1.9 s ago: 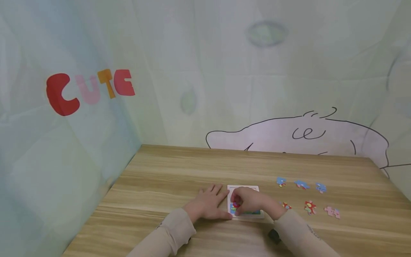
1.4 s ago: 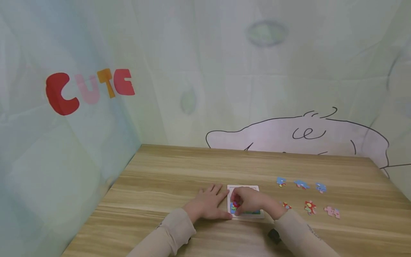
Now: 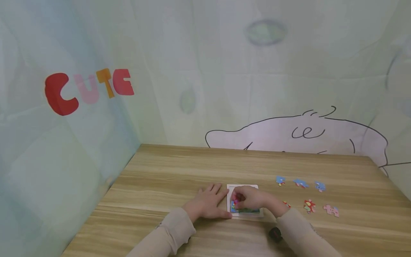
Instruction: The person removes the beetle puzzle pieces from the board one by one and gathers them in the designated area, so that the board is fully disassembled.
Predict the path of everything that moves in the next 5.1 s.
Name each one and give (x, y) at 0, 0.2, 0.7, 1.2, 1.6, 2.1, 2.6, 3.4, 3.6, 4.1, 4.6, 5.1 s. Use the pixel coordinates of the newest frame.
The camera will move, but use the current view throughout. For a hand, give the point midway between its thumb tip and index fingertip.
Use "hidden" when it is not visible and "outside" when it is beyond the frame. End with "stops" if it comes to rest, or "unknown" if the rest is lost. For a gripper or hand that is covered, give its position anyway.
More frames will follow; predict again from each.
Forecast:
blue, green and red corner puzzle piece: (234, 206) (234, 205) (234, 204) (244, 202) (262, 203) (277, 214) (286, 226) (289, 234) stops
right hand: (227, 203) (226, 201) (227, 199) (238, 197) (253, 198) (268, 209) (276, 220) (278, 228) (278, 228) (278, 227) (275, 221) (263, 215)

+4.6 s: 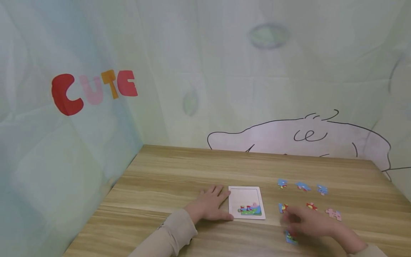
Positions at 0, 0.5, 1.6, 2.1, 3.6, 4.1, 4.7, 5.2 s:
right hand: (277, 224) (265, 217) (238, 207) (234, 208) (234, 211) (234, 210) (236, 204) (239, 202)

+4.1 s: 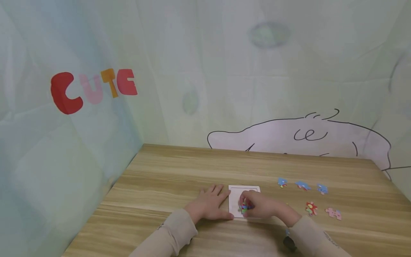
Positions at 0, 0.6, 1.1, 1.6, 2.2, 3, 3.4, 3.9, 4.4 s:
green-bottomed multicolored edge puzzle piece: (244, 209) (247, 208) (250, 208) (262, 210) (282, 224) (308, 237) (319, 238) stops
right hand: (234, 209) (236, 203) (239, 202) (254, 204) (271, 217) (295, 229) (304, 230) stops

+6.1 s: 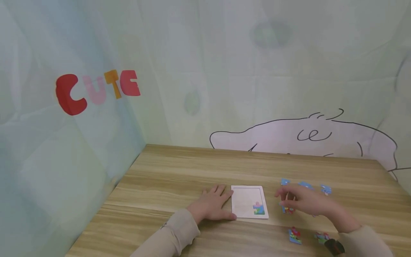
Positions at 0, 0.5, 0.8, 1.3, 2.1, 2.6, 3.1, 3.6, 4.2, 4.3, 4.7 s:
pink, blue and green corner puzzle piece: (259, 208) (259, 208) (259, 208) (259, 208) (258, 209) (258, 209) (258, 209) (259, 209) (272, 207) (276, 208) (297, 212)
right hand: (268, 198) (253, 198) (249, 200) (247, 207) (247, 210) (247, 210) (248, 209) (247, 206) (261, 203) (265, 203) (285, 208)

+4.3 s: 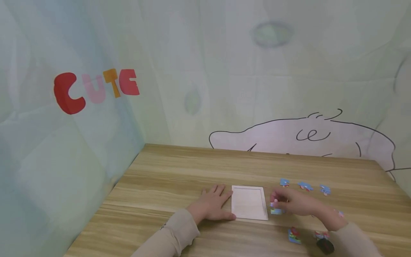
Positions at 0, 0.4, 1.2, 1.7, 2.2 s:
pink, blue and green corner puzzle piece: (275, 208) (296, 212) (330, 227) (345, 237) hidden
right hand: (264, 203) (284, 207) (315, 221) (329, 230) unknown

